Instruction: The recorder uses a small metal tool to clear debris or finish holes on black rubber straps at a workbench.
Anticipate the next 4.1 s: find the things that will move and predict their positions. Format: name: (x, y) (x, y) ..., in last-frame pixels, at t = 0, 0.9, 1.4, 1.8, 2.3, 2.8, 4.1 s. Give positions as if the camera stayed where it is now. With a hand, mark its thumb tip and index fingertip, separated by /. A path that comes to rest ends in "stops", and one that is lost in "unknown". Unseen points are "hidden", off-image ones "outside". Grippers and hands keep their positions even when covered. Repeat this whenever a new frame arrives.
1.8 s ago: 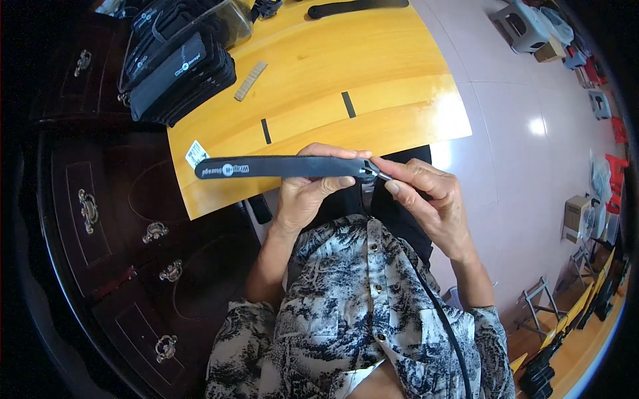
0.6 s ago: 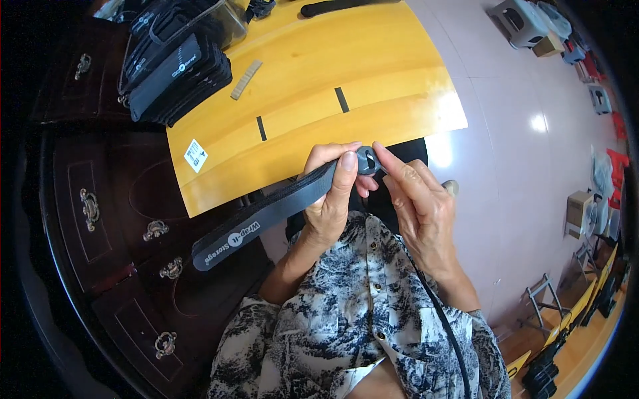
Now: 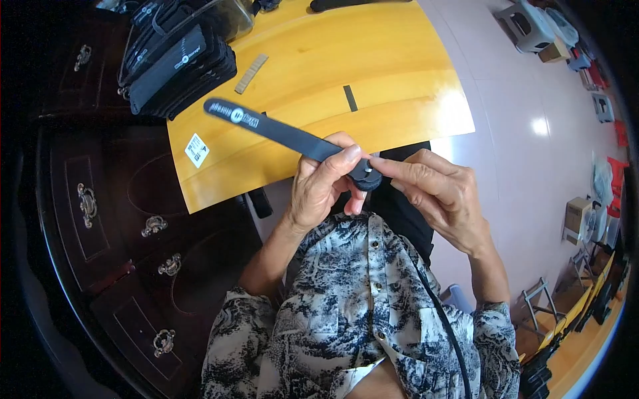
stack of black straps: (293, 138) (336, 101) (311, 106) (267, 109) (310, 132) (309, 137) (255, 131)
small metal tool: (373, 171) (376, 154) (390, 108) (387, 170) (352, 87) (526, 33) (388, 68)
single black strap: hidden hidden (357, 133) (278, 134) (304, 109) hidden (406, 15)
left hand: (350, 144)/(363, 161) (376, 170)/(383, 181) (361, 185)/(374, 179) (283, 153)/(311, 143) (316, 190)/(336, 207) (311, 218)/(330, 230) (294, 171)/(327, 157)
right hand: (399, 186)/(383, 154) (400, 181)/(388, 148) (401, 123)/(387, 95) (368, 202)/(353, 131) (326, 91)/(329, 81) (515, 22)/(522, 28) (405, 71)/(405, 68)

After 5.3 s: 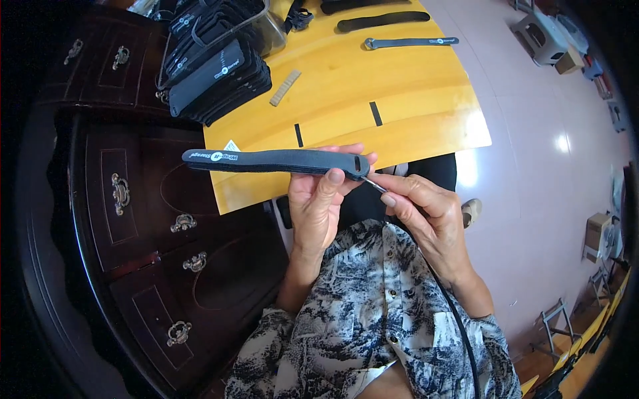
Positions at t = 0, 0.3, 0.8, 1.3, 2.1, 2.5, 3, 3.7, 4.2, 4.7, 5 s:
stack of black straps: (277, 161) (275, 160) (275, 204) (276, 202) (280, 154) (279, 164) (310, 133) (339, 106) (343, 109) (355, 104) (354, 104)
small metal tool: (378, 187) (378, 186) (373, 174) (374, 172) (383, 166) (389, 163) (399, 169) (370, 174) (360, 176) (398, 168) (400, 177)
left hand: (336, 172)/(336, 146) (338, 169)/(334, 145) (345, 172)/(328, 148) (353, 174)/(336, 155) (337, 168)/(339, 144) (350, 167)/(342, 138) (353, 166)/(363, 143) (380, 187)/(383, 152) (362, 186)/(380, 165) (370, 187)/(388, 170) (363, 183)/(381, 173)
right hand: (386, 201)/(378, 174) (386, 198)/(378, 173) (386, 190)/(377, 164) (384, 187)/(377, 162) (389, 177)/(386, 158) (392, 172)/(383, 148) (404, 176)/(392, 151) (393, 198)/(387, 176) (387, 191)/(377, 170) (370, 192)/(355, 162) (381, 218)/(361, 173)

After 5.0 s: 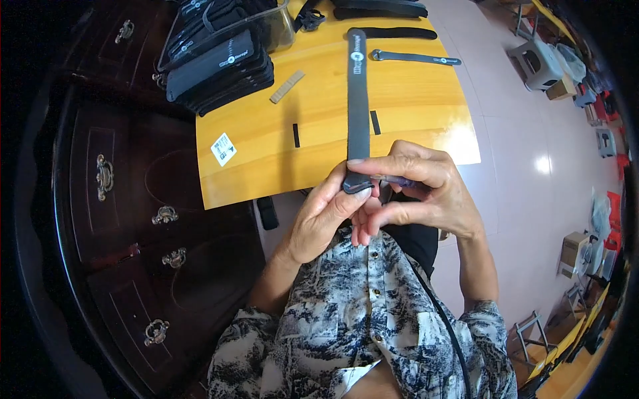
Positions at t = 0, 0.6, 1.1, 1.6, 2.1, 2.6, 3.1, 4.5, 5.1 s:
stack of black straps: (357, 111) (371, 120) (405, 139) (357, 183) (348, 144) (316, 138) (327, 141) (314, 118) (283, 154)
small metal tool: (395, 181) (385, 183) (459, 98) (558, 112) (445, 80) (403, 70) (418, 76) (424, 140) (375, 192)
single black strap: hidden hidden (417, 117) (513, 101) (484, 93) (448, 85) (440, 75) (416, 72) (416, 72)
left hand: (360, 184)/(375, 178) (361, 174)/(389, 182) (391, 178)/(392, 194) (328, 243)/(335, 253) (337, 211)/(354, 203) (320, 196)/(336, 193) (330, 201)/(344, 198) (312, 173)/(355, 165) (342, 172)/(345, 149)
right hand: (375, 218)/(360, 174) (371, 192)/(362, 164) (422, 108)/(417, 110) (546, 98)/(544, 101) (445, 84)/(450, 85) (401, 73)/(409, 75) (408, 74)/(416, 72) (419, 145)/(422, 137) (384, 209)/(382, 182)

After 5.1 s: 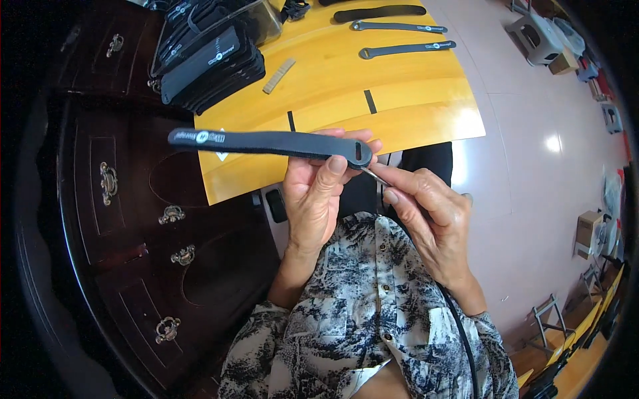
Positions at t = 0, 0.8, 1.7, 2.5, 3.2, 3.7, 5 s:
stack of black straps: (272, 144) (282, 188) (333, 228) (331, 222) (301, 203) (292, 164) (304, 110)
small metal tool: (377, 178) (379, 172) (379, 167) (381, 157) stops
left hand: (338, 157)/(340, 131) (358, 165)/(337, 140) (361, 164)/(343, 153) (365, 163)/(349, 147) (367, 173)/(349, 149) (363, 168)/(353, 142) (389, 164)/(397, 145)
right hand: (388, 196)/(384, 166) (393, 189)/(386, 160) (387, 187)/(381, 156) (390, 172)/(387, 148) (400, 172)/(391, 139) (413, 173)/(390, 141) (426, 181)/(402, 150)

